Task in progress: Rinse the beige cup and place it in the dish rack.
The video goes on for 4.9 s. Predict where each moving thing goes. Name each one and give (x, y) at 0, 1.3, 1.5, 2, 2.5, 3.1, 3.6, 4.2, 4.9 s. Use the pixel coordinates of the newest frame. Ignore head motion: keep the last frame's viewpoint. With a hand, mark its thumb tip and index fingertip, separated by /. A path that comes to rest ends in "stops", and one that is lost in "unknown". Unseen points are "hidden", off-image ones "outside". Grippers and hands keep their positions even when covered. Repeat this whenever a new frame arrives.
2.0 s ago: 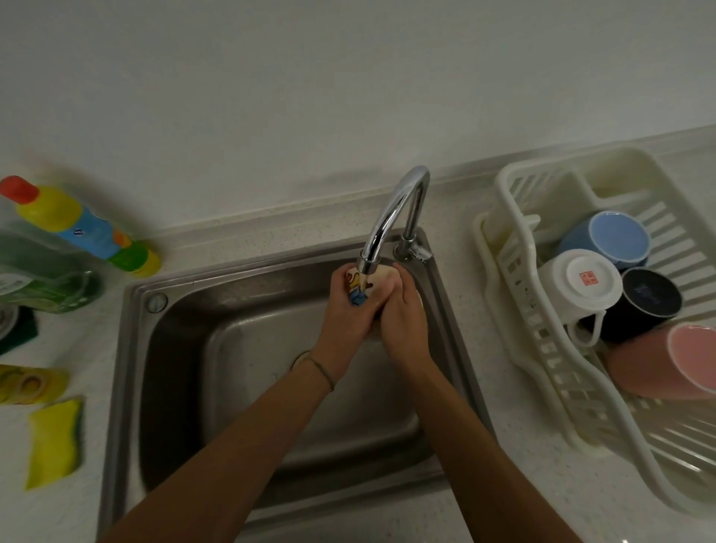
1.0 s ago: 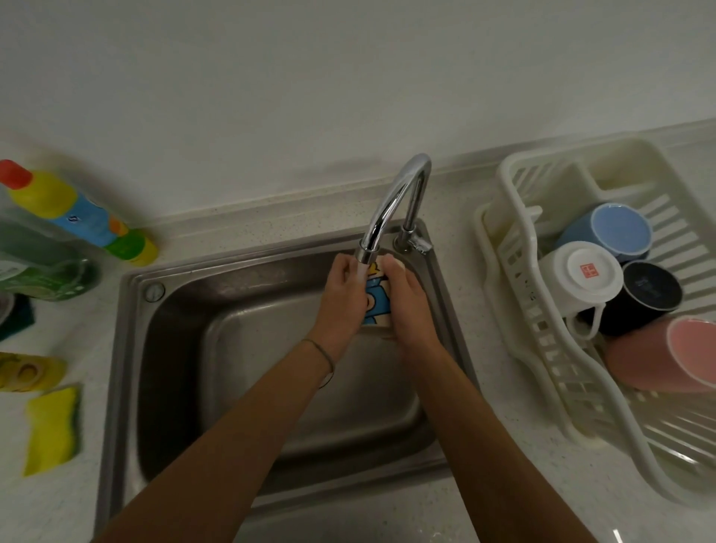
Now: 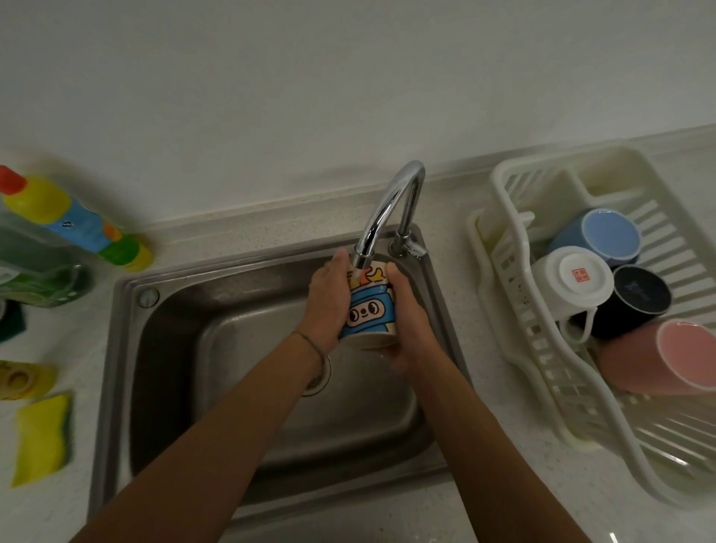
beige mug with cartoon print: (370, 305) (379, 299) (373, 299) (378, 301) (393, 296) (396, 307) (398, 301) (381, 301) (342, 283)
left hand: (340, 249)/(363, 277) (354, 241)/(363, 259) (357, 245)/(363, 259) (352, 256)/(364, 267) (366, 265)/(368, 292) (356, 273)/(366, 285) (351, 272)/(359, 286) (353, 264)/(360, 280) (323, 270)/(328, 255)
right hand: (383, 270)/(357, 287) (389, 282)/(360, 288) (365, 281)/(360, 284) (376, 287)/(369, 288) (391, 288)/(392, 276) (394, 299)/(399, 280) (397, 291)/(396, 276) (387, 281)/(368, 287) (329, 270)/(364, 249)

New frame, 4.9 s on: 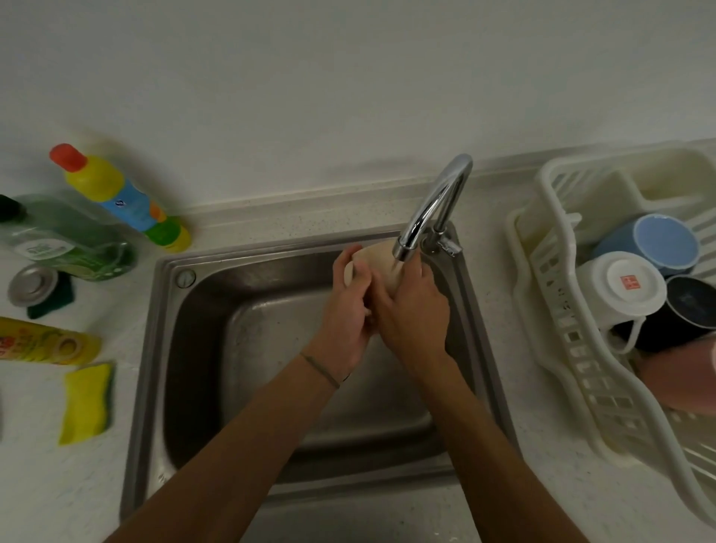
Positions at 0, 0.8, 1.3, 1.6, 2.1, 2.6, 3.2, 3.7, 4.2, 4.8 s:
beige mug with cartoon print: (378, 274) (371, 288) (378, 287) (383, 285) (383, 283) (369, 266) (370, 280) (371, 280) (365, 284) (378, 289)
left hand: (360, 261)/(366, 246) (350, 270)/(358, 257) (345, 270)/(360, 262) (354, 260)/(348, 258) (367, 254)/(367, 249) (371, 250)/(360, 253) (370, 247)/(362, 255) (355, 248)/(359, 259) (353, 244)/(369, 264) (353, 262)/(386, 277)
right hand: (368, 261)/(402, 242) (382, 253)/(384, 250) (393, 256)/(378, 257) (385, 258)/(382, 257) (377, 254)/(393, 250) (379, 251)/(378, 253) (388, 251)/(373, 273) (375, 235)/(369, 248) (378, 236)/(359, 266) (422, 261)/(413, 262)

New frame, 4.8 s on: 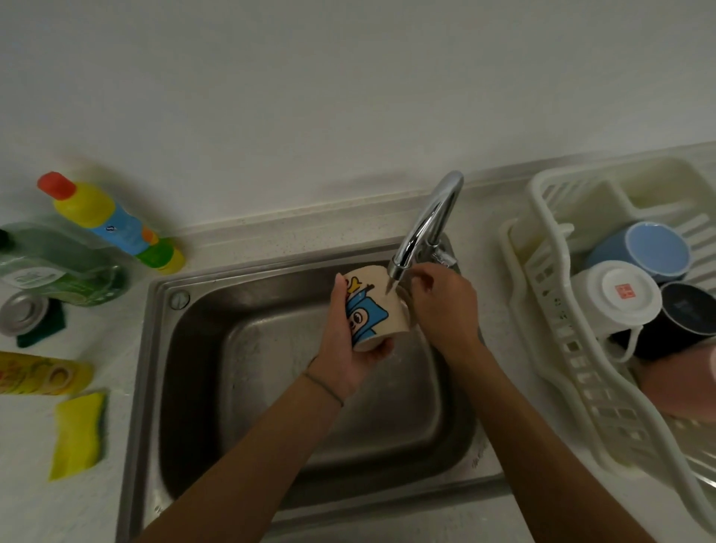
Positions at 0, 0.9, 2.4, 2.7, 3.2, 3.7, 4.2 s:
beige mug with cartoon print: (374, 306) (393, 278) (432, 378) (591, 388) outside (701, 392) (668, 399)
left hand: (348, 280)/(382, 293) (368, 251)/(405, 264) (399, 339)/(420, 360) (549, 340)/(566, 364) outside outside/(694, 346) (683, 430)/(674, 359)
right hand: (417, 276)/(408, 277) (425, 260)/(424, 253) (467, 403)/(467, 403) (622, 439)/(622, 440) outside outside (697, 420)/(693, 436)

